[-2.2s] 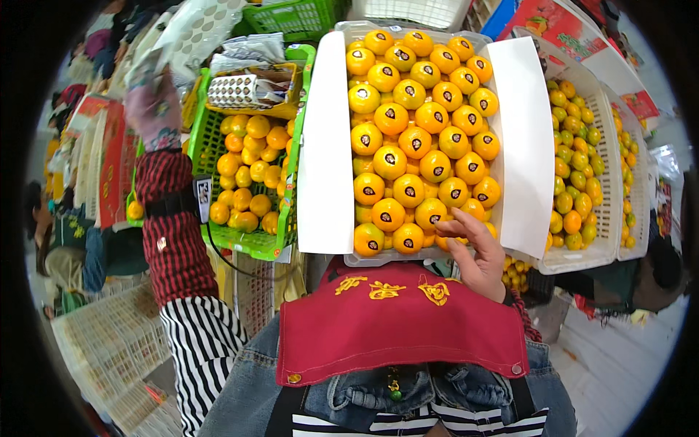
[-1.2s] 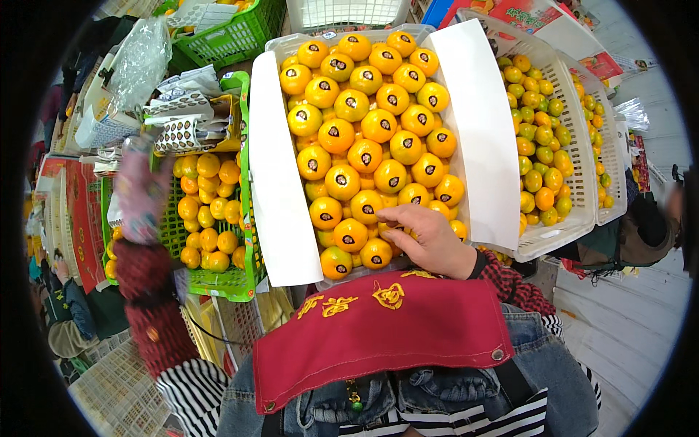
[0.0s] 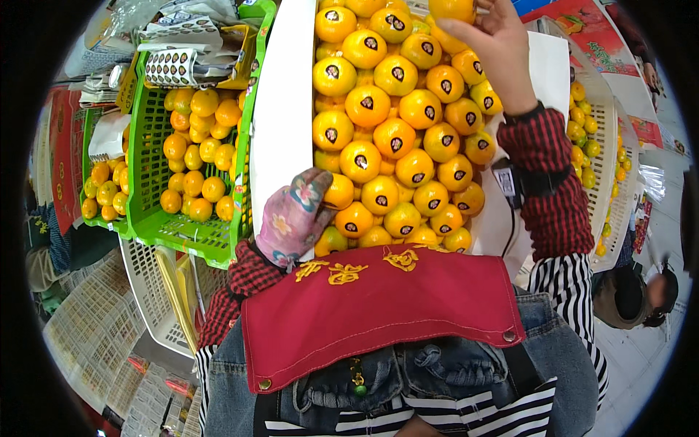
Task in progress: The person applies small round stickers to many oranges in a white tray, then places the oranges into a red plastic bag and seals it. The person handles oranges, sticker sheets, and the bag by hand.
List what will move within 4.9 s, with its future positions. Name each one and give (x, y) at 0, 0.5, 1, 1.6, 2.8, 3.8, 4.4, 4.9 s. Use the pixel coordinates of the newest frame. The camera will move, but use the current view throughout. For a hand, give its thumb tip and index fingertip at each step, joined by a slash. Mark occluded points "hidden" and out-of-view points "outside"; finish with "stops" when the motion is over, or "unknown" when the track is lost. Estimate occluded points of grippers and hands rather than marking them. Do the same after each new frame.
orange with small sticker: (335, 191) (273, 192) (277, 194) (291, 182) outside hidden hidden (338, 25)
orange with small sticker: (452, 9) (330, 201) (327, 191) (328, 191) (341, 183) (334, 191) (334, 187) (333, 185)
left hand: (331, 211)/(327, 174) (286, 215)/(251, 176) (290, 216)/(256, 177) (300, 207)/(269, 164) outside (319, 196)/(325, 168) (318, 196)/(329, 169) (318, 195)/(324, 166)
right hand: (432, 37)/outside (343, 218)/(327, 185) (343, 196)/(324, 173) (341, 199)/(320, 176) (465, 28)/(464, 6) (377, 179)/(372, 162) (367, 214)/(358, 204) (360, 228)/(349, 214)

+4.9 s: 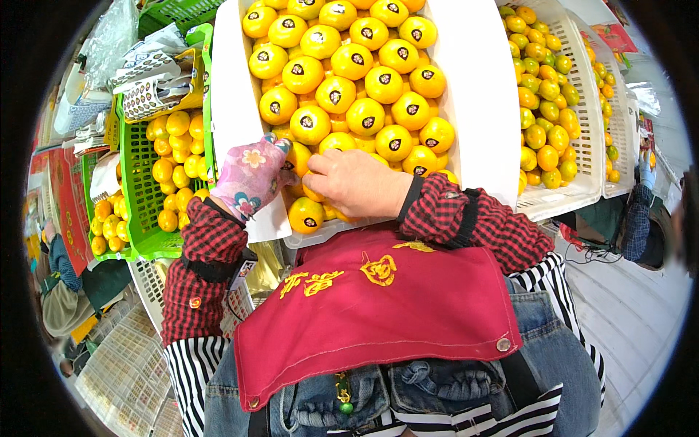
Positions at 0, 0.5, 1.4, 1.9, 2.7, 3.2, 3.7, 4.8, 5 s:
plastic crate of oranges with red paper flaps: (352, 104) (352, 104) (346, 95) (351, 84) (335, 84) (282, 141) stops
sheet of large oval stickers: hidden hidden hidden hidden (192, 300) (192, 300) (214, 277) (150, 310) (147, 303)
left hand: (286, 175)/(284, 146) (285, 184)/(282, 149) (244, 126)/(248, 100) (320, 53)/(297, 18) (347, 84)/(325, 49) (274, 278)/(264, 263) (226, 327)/(220, 313) (195, 381)/(194, 370) (199, 372)/(191, 365)
right hand: (330, 195)/(315, 182) (348, 199)/(330, 179) (472, 115)/(469, 91) (359, 37)/(354, 0) (353, 38)/(330, 8) (350, 27)/(331, 2) (277, 41)/(243, 5) (166, 319)/(166, 318) (157, 324)/(160, 323)

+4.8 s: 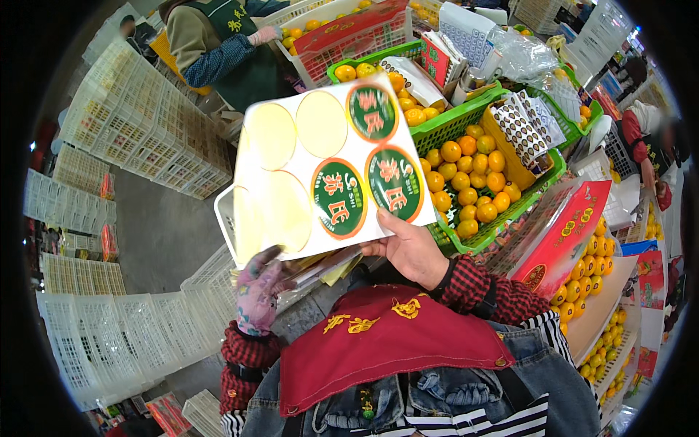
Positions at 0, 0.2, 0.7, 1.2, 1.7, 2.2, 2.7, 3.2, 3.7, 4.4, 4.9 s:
sheet of large oval stickers: (325, 169) (346, 168) (351, 181) (351, 186) (344, 188) (344, 194) (375, 175) (371, 172) (371, 168) (355, 178) (365, 173)
green oval sticker: (339, 199) (350, 191) (352, 194) (354, 197) (356, 199) (314, 189) (270, 180) (356, 293) stops
green oval sticker: (394, 184) (402, 182) (391, 197) (387, 200) (396, 193) (384, 211) (431, 159) (424, 170) (415, 186) (380, 187) (397, 189)
left hand: (280, 262)/(284, 253) (322, 272)/(320, 257) (361, 238)/(360, 224) (351, 237)/(355, 230) (359, 237)/(358, 228) (359, 237)/(358, 234) (256, 205)/(259, 189) (344, 237)/(372, 190) (378, 214)/(392, 196) (349, 198)/(355, 187) (369, 212)/(380, 193)
right hand: (382, 214)/(367, 208) (387, 207)/(369, 204) (377, 229)/(371, 218) (380, 230)/(370, 223) (390, 227)/(380, 219) (381, 235)/(373, 227) (424, 185)/(423, 174) (399, 185)/(395, 169) (393, 221)/(387, 214) (381, 213)/(371, 206) (382, 220)/(370, 210)

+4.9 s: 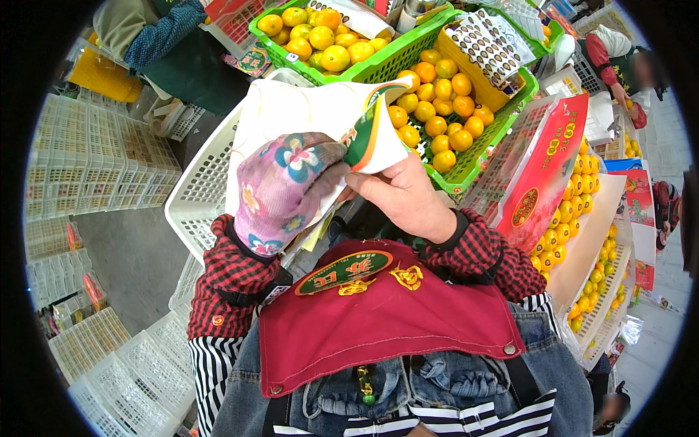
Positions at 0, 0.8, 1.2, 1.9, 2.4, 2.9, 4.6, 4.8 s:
sheet of large oval stickers: (317, 126) (322, 142) (322, 139) (336, 152) (334, 163) (312, 141) hidden hidden
green oval sticker: (363, 137) hidden hidden hidden hidden (313, 208) (580, 159) (581, 103)
left hand: (334, 174)/(342, 148) (320, 166)/(324, 158) (343, 182)/(337, 158) (303, 174)/(298, 160) (296, 163)/(327, 151) (287, 204)/(279, 174) (566, 148)/(561, 135) (568, 96)/(561, 89)
right hand: (352, 179)/(334, 170) (354, 190)/(347, 188) (351, 203)/(336, 193) (358, 185)/(361, 190) (356, 195)/(354, 197) (353, 169)/(353, 175) (605, 240)/(604, 228) (591, 202)/(599, 194)

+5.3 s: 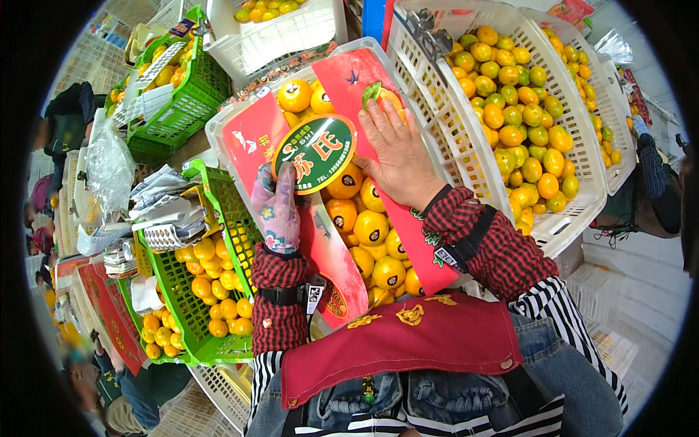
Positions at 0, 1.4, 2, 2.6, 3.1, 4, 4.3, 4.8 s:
green oval sticker: outside outside outside outside outside (382, 376) (385, 375) (314, 324)
left hand: (285, 164)/(289, 160) (283, 151)/(266, 147) (329, 181)/(291, 148) (363, 295)/(328, 266) (349, 345)/(342, 330) (372, 376)/(368, 376) (383, 367)/(378, 369) (286, 345)/(284, 337)
right hand: (360, 159)/(364, 114) (313, 191)/(297, 140) (287, 127)/(272, 90) (299, 143)/(285, 113) (467, 426)/(433, 428) (448, 407)/(425, 406) (446, 388)/(426, 383) (413, 349)/(389, 323)

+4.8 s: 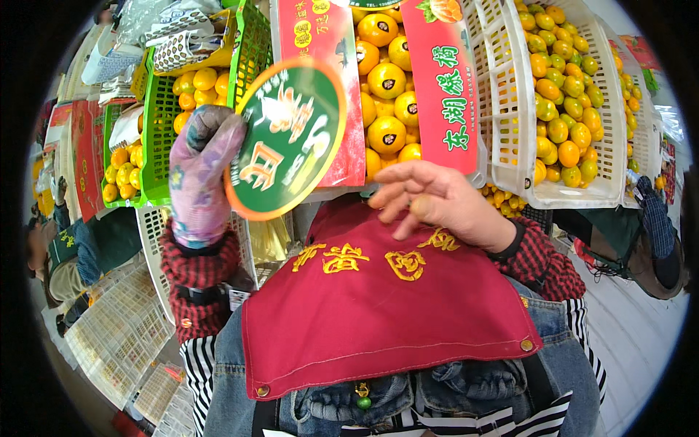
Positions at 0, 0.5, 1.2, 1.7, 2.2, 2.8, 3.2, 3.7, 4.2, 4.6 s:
plastic crate of oranges with red paper flaps: (380, 76) (380, 76) (380, 76) (380, 76) (380, 76) (398, 40) (393, 34) (394, 24) (393, 24) (382, 87)
green oval sticker: (286, 138) (392, 177) (393, 108) (376, 104) (388, 107) (419, 86) (421, 65) (423, 47) (424, 47) (379, 107)
green oval sticker: outside outside outside outside outside outside outside outside outside (423, 10)
left hand: (244, 126)/(247, 123) (363, 202)/(332, 144) (364, 96)/(359, 93) (301, 99)/(272, 69) (340, 198)/(363, 191) (390, 188)/(395, 186) (434, 171)/(430, 162) (415, 155)/(432, 157) (402, 157)/(429, 167) (329, 213)/(347, 199)
right hand: (393, 205)/(372, 173) (419, 209)/(413, 199) (452, 129)/(450, 92) (365, 155)/(355, 108) (336, 133)/(308, 102) outside outside outside outside outside

